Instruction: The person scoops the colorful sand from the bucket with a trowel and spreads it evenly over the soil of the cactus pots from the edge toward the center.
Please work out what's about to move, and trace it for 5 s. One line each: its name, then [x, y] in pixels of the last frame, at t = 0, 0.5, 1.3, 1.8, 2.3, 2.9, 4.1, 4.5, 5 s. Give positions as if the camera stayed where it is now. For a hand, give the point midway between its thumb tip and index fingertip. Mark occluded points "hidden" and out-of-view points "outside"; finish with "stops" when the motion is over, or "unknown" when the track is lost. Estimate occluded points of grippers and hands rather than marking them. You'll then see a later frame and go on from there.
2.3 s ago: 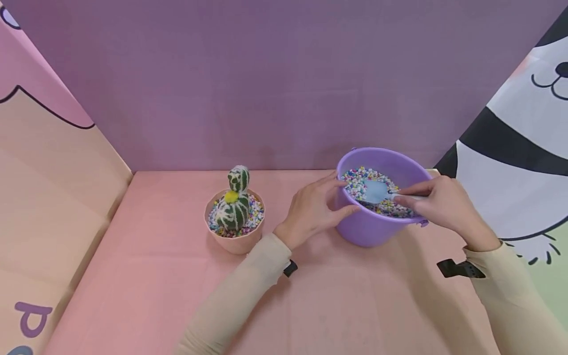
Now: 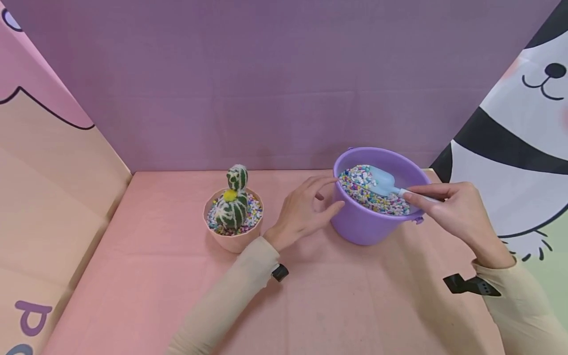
light blue plastic trowel: [394, 189] [390, 190] [377, 198] [369, 198] [360, 202] [346, 207] [301, 217] [292, 215] [288, 211]
left hand: [349, 191] [337, 195] [322, 215] [308, 227] [293, 236] [255, 251] [227, 223] [228, 226] [230, 228]
right hand: [413, 194] [407, 196] [397, 201] [387, 202] [378, 206] [365, 211] [320, 218] [309, 214] [304, 212]

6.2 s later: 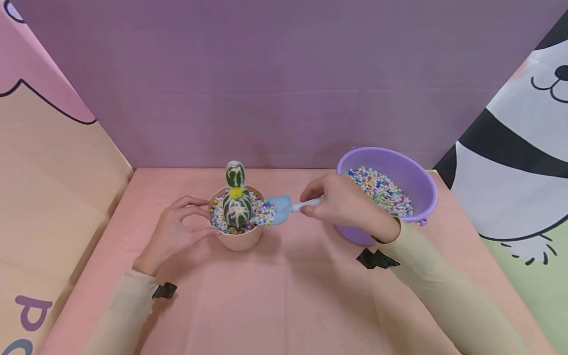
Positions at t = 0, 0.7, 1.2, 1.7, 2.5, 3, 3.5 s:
light blue plastic trowel: [292, 207] [289, 205] [288, 209] [291, 207] [299, 220] [312, 207] [332, 189]
left hand: [228, 226] [234, 233] [234, 233] [240, 237] [240, 228] [237, 212] [267, 213]
right hand: [312, 206] [312, 202] [312, 205] [314, 204] [319, 221] [331, 210] [351, 195]

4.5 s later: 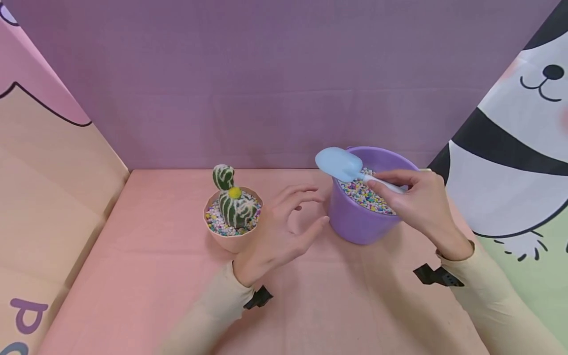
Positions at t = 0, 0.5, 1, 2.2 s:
light blue plastic trowel: [360, 175] [371, 173] [379, 178] [378, 186]
left hand: [334, 210] [345, 202] [355, 196] [361, 199]
right hand: [376, 181] [386, 179] [394, 182] [389, 189]

